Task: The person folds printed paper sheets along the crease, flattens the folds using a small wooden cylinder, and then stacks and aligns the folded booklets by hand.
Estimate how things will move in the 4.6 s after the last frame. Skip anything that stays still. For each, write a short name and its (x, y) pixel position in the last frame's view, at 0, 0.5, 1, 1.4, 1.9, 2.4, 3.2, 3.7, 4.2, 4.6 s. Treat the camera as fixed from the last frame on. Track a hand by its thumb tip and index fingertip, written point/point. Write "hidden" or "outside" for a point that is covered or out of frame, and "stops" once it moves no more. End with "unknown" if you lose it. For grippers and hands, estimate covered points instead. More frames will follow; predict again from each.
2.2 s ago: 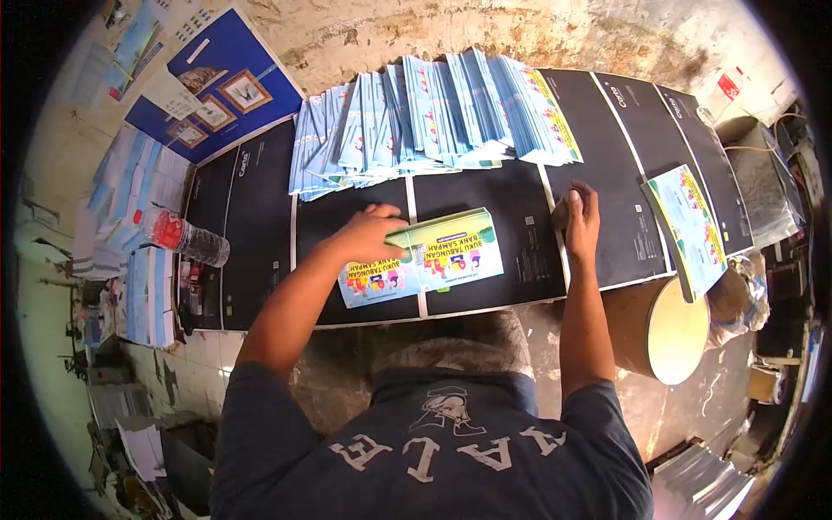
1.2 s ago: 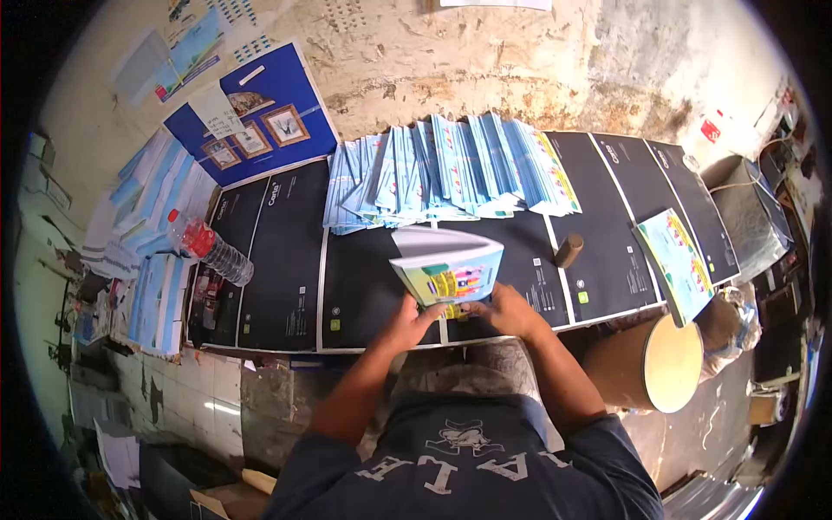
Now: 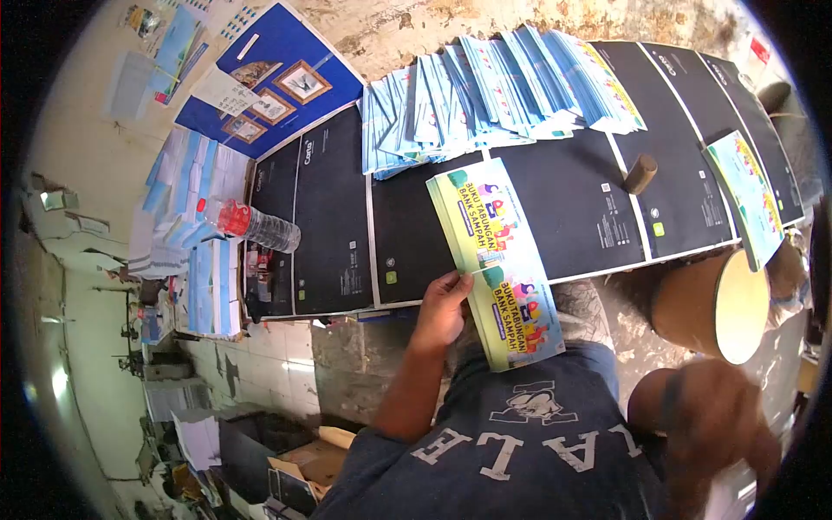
stack of folded printed sheets: (497, 263) (508, 273) (508, 277) (499, 261) (477, 258) (502, 254) (488, 249) (498, 244) (502, 241) (514, 235)
left hand: (468, 273)/(481, 268) (480, 281)/(498, 276) (473, 292)/(484, 277) (470, 271)/(484, 254) (441, 269)/(454, 253) (459, 255)/(474, 242) (438, 249)/(453, 238) (463, 243)/(475, 229) (464, 241)/(470, 226) (456, 239)/(464, 225)
right hand: (652, 488)/(673, 477) (531, 279)/(540, 277) (565, 261)/(562, 267) (524, 272)/(542, 270) (581, 230)/(586, 244) (518, 264)/(531, 274) (580, 235)/(584, 248) (512, 276)/(538, 266) (569, 239)/(582, 188) (571, 233)/(590, 181)

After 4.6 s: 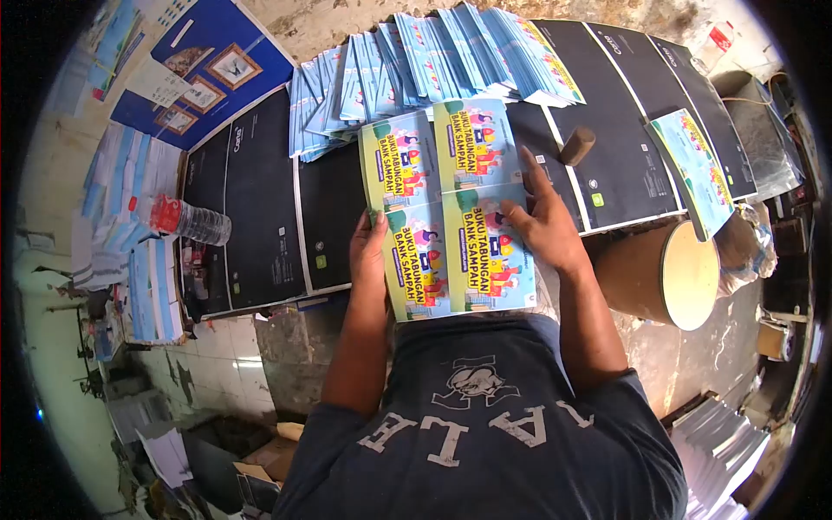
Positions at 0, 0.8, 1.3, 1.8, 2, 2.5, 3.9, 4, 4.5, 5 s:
stack of folded printed sheets: (442, 208) (430, 192) (442, 201) (429, 208) (427, 211) (432, 216) (429, 172) (424, 166) (452, 201) (468, 196)
left hand: (381, 216)/(390, 202) (404, 198)/(406, 169) (391, 217)/(395, 185) (362, 243)/(352, 228) (360, 246)/(356, 236) (369, 250)/(345, 236) (424, 199)/(407, 175) (417, 192)/(403, 169) (461, 171)/(443, 172) (467, 187)/(461, 166)
right hand: (503, 204)/(522, 150) (440, 224)/(463, 183) (499, 200)/(504, 179) (508, 210)/(521, 169) (507, 208)/(519, 173) (515, 211)/(524, 198) (450, 204)/(444, 169) (446, 200)/(443, 173) (510, 182)/(535, 158) (469, 190)/(499, 151)

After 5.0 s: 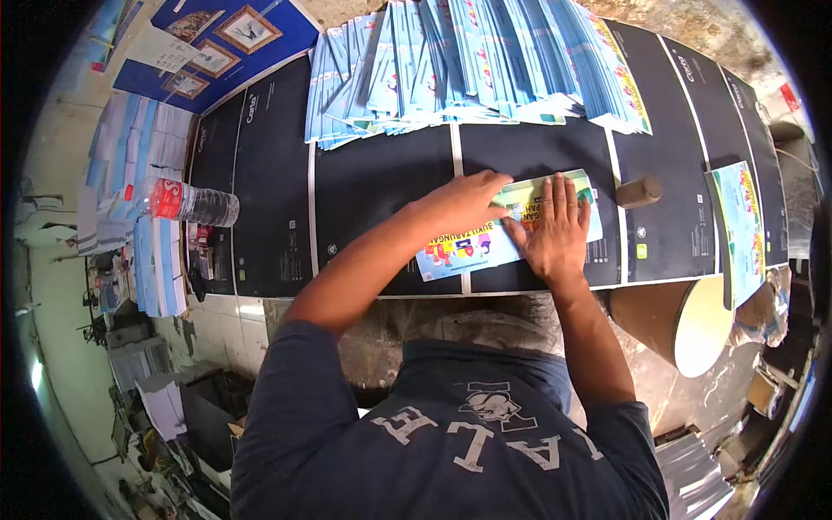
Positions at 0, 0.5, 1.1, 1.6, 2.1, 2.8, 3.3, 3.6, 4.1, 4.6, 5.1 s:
stack of folded printed sheets: (507, 225) (500, 228) (499, 230) (491, 225) (480, 230) (475, 230) (479, 224) (497, 220) (505, 221) stops
small wooden cylinder: (638, 192) (638, 192) (591, 204) (461, 256) (444, 261) (436, 274) (433, 273) (436, 275) (454, 266) (480, 268) (482, 264)
left hand: (507, 215)/(504, 187) (453, 242)/(485, 207) (452, 242)/(483, 209) (456, 215)/(483, 209) (459, 224)/(482, 205) (454, 242)/(479, 203) (450, 241)/(476, 203) (450, 244)/(482, 205) (453, 235)/(479, 204) (459, 230)/(481, 199) (477, 212)/(473, 190)
right hand: (510, 219)/(551, 178) (592, 207)/(639, 195) (622, 173)/(598, 187) (432, 271)/(444, 268) (444, 245)/(446, 265) (415, 302)/(420, 301) (401, 298)/(416, 293) (407, 294)/(425, 286) (420, 284)/(437, 284) (451, 278)/(472, 281) (457, 270)/(475, 274)

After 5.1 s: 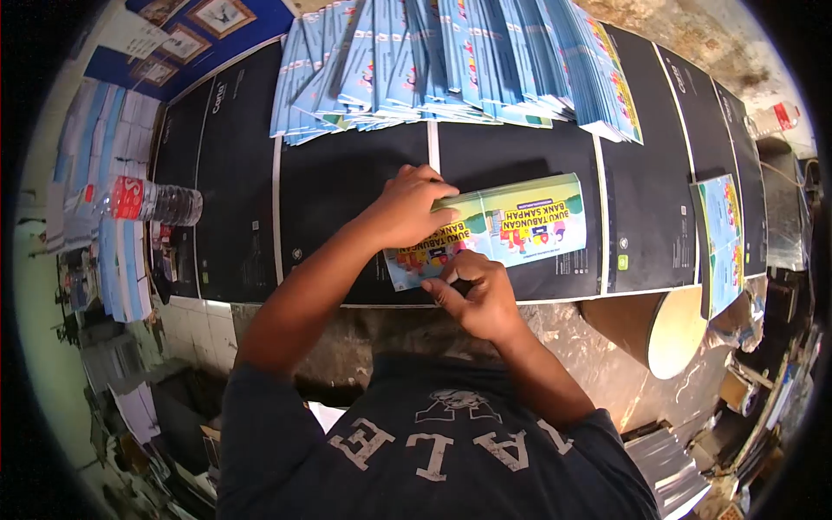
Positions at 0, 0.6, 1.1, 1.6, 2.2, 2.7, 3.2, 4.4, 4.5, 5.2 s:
stack of folded printed sheets: (487, 230) (493, 216) (482, 225) (477, 226) (469, 229) (470, 229) (470, 229) (455, 235) (450, 234) (455, 239)
small wooden cylinder: (458, 276) (457, 281) (460, 275) (453, 267) (421, 267) (436, 272) (409, 276) (385, 292) (369, 279) (391, 279)
left hand: (454, 219)/(450, 194) (447, 237)/(446, 222) (453, 218)/(441, 205) (449, 234)/(446, 216) (444, 221)/(464, 216) (445, 224)/(463, 214) (450, 225)/(464, 213) (442, 229)/(455, 214) (440, 227)/(452, 212) (436, 237)/(450, 216)
right hand: (432, 284)/(451, 288) (426, 293)/(449, 294) (429, 286)/(448, 287) (441, 266)/(449, 285) (423, 281)/(436, 291) (450, 266)/(446, 268) (399, 295)/(413, 305) (388, 309)/(389, 309) (371, 314)/(370, 309) (379, 323)/(382, 323)

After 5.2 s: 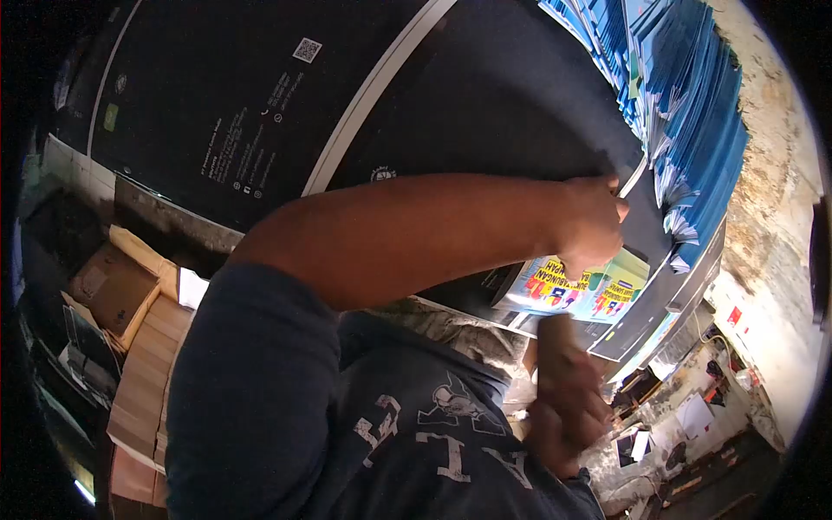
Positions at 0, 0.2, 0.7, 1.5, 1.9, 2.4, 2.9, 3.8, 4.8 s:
stack of folded printed sheets: (576, 286) (580, 288) (585, 284) (631, 315) (631, 320) (646, 337) (648, 344) (615, 327) (624, 469)
small wooden cylinder: (555, 344) (511, 324) (502, 324) (565, 329) (571, 339) (566, 336) (560, 327) (644, 350) (645, 352)
left hand: (564, 272)/(583, 256) (564, 273)/(586, 259) (562, 276)/(589, 261) (539, 263)/(529, 216) (544, 302)/(540, 246) (555, 304)/(553, 244) (587, 272)/(617, 220) (600, 275)/(616, 248) (604, 485)/(643, 384)
right hand: (522, 393)/(529, 397) (484, 365)/(496, 380) (473, 379)/(495, 377) (572, 364)/(562, 361) (590, 378)/(565, 357) (577, 374)/(567, 358) (569, 353)/(569, 357) (670, 350)/(661, 338) (600, 412)/(626, 405)

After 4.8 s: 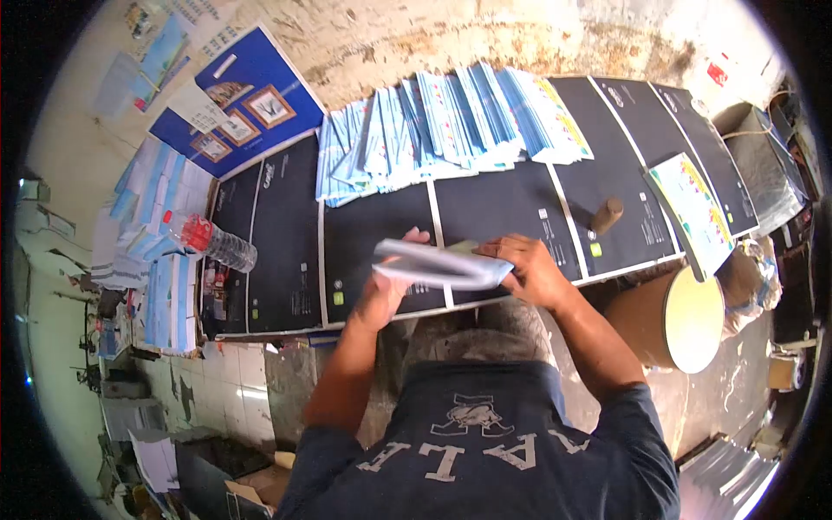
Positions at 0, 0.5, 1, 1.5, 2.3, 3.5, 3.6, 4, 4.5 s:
stack of folded printed sheets: (442, 264) (432, 276) (436, 293) (440, 312) (438, 222) (437, 278) (443, 277) (458, 276) (448, 266)
left hand: (377, 274)/(416, 234) (439, 292)/(429, 263) (410, 307)/(419, 258) (413, 307)/(421, 279) (436, 272)/(420, 245) (407, 277)/(426, 272) (408, 276)/(427, 271) (407, 273)/(428, 267) (400, 269)/(417, 263)
right hand: (491, 278)/(481, 251) (464, 295)/(460, 267) (474, 309)/(460, 262) (501, 291)/(502, 267) (464, 256)/(466, 231) (536, 246)/(540, 229) (513, 254)/(520, 250) (492, 260)/(504, 275) (491, 260)/(493, 270)

